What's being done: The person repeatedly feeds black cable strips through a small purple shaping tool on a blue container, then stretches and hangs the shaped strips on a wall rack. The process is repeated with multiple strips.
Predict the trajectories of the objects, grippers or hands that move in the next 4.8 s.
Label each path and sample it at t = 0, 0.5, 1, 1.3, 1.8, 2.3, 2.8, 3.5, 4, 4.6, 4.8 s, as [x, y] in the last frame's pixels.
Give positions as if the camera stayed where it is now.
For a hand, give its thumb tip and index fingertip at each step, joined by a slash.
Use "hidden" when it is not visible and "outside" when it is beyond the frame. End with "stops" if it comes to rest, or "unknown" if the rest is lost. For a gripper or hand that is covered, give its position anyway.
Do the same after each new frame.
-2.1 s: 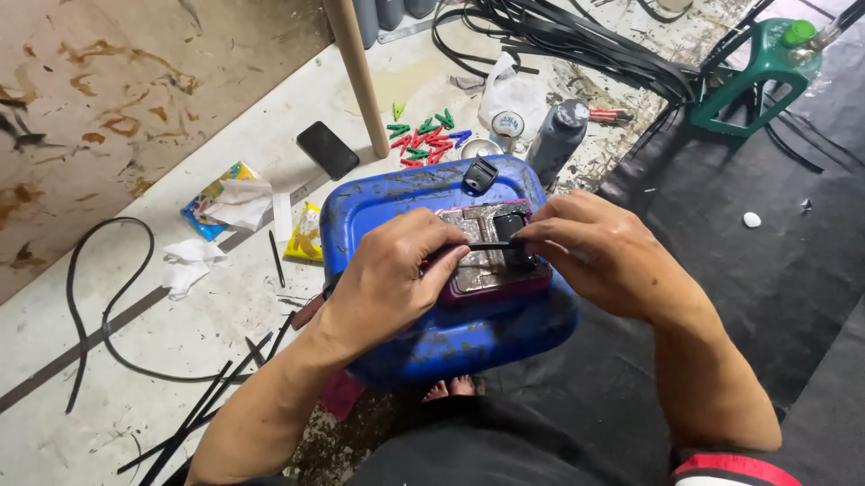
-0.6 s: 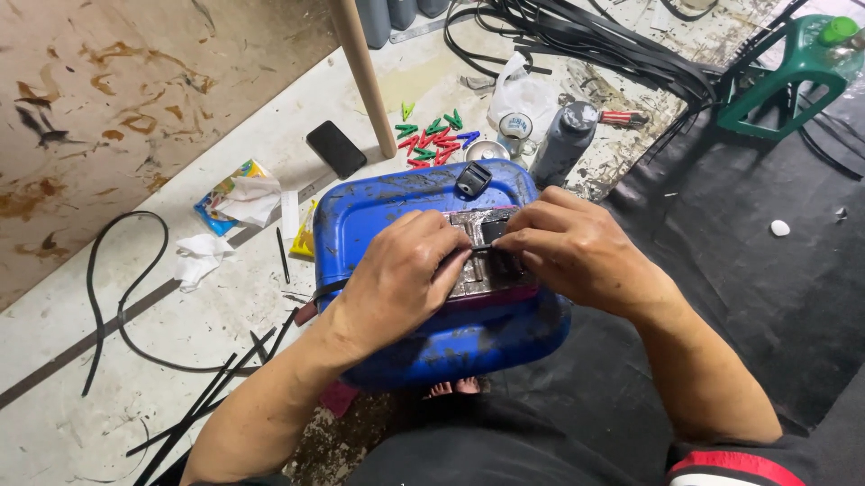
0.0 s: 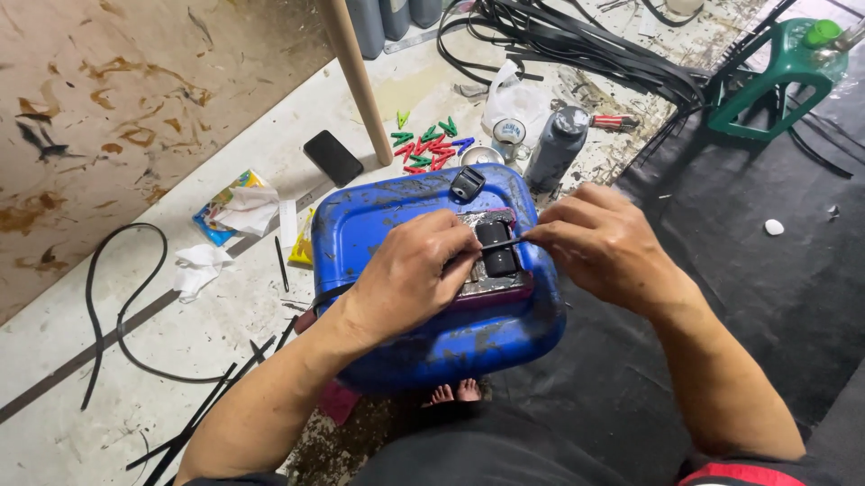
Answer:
right hand: [537, 236]/[529, 239] [510, 239]/[509, 246] [512, 240]/[510, 250] [550, 239]/[549, 244] [556, 239]/[557, 243] [549, 242]/[550, 246] [562, 243]/[560, 246] [509, 245]/[512, 253] [508, 250]/[508, 253] [507, 243]/[514, 249] [541, 241]/[545, 245]

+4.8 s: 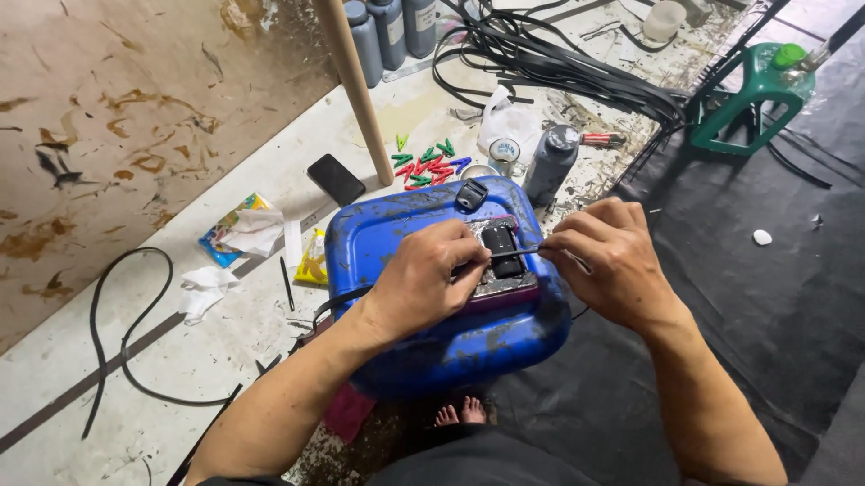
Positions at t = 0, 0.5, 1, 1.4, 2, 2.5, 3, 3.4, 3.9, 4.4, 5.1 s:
thin black strip: [512, 252] [511, 252] [506, 252] [512, 251] [501, 256] [501, 256] [497, 253] [501, 253] [498, 252] [494, 255] [508, 251]
right hand: [544, 246]/[548, 249] [542, 244]/[546, 249] [533, 240]/[537, 245] [542, 243]/[547, 248] [520, 249]/[523, 255] [514, 252]/[519, 256] [508, 248]/[513, 253] [519, 242]/[528, 247] [509, 245]/[513, 250] [501, 245]/[506, 250] [531, 240]/[537, 242]

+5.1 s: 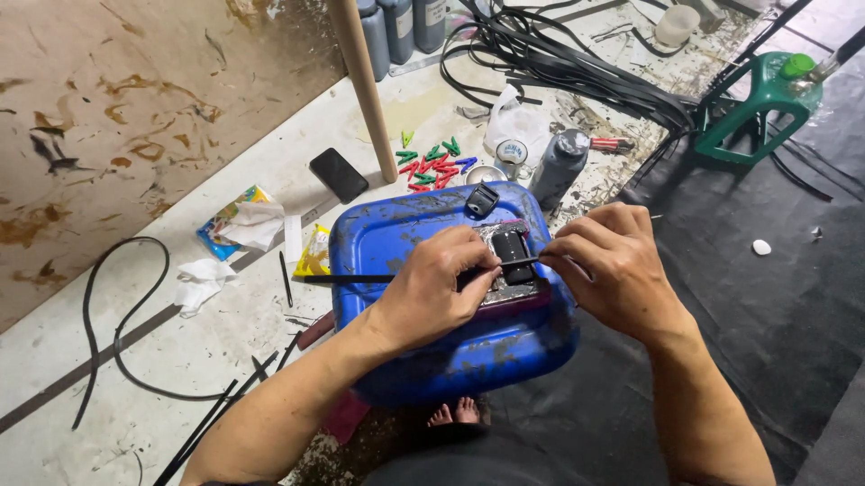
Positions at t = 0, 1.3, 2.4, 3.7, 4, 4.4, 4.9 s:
right hand: [544, 252]/[551, 255] [527, 255]/[532, 259] [533, 251]/[542, 258] [520, 252]/[526, 258] [520, 252]/[527, 257] [528, 248]/[537, 254] [521, 251]/[529, 257]

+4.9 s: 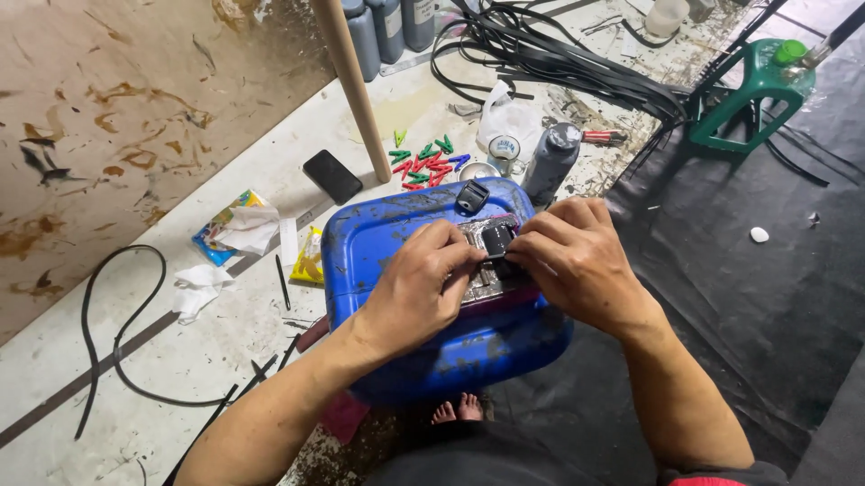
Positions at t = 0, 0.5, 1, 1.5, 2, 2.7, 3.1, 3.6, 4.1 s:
thin black strip: [496, 257] [500, 257] [521, 249] [543, 244] [567, 244] [589, 323] [529, 421] outside outside
left hand: [473, 264]/[478, 262] [466, 262]/[471, 266] [481, 255]/[487, 262] [505, 250]/[507, 256] [523, 243]/[516, 246] [547, 349]/[536, 349] [512, 420]/[494, 437] outside outside
right hand: [510, 247]/[518, 254] [521, 243]/[529, 252] [545, 244]/[551, 247] [571, 241]/[574, 243] [586, 247]/[598, 244] [604, 324]/[619, 330] [541, 421]/[550, 428] outside outside

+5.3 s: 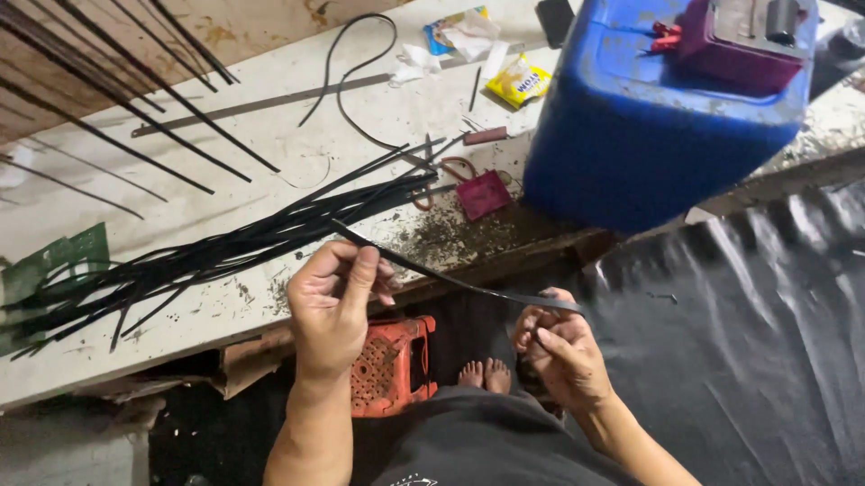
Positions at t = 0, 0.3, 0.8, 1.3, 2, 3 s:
thin black strip: [507, 296] [520, 309] [499, 310] [490, 324] [411, 455] outside
left hand: [375, 258]/[382, 268] [372, 253]/[381, 272] [388, 287]/[395, 302] [457, 309]/[455, 327] outside outside
right hand: [539, 334]/[546, 297] [540, 334]/[543, 303] [528, 326]/[525, 305] [506, 343]/[500, 326] outside/[442, 483] outside

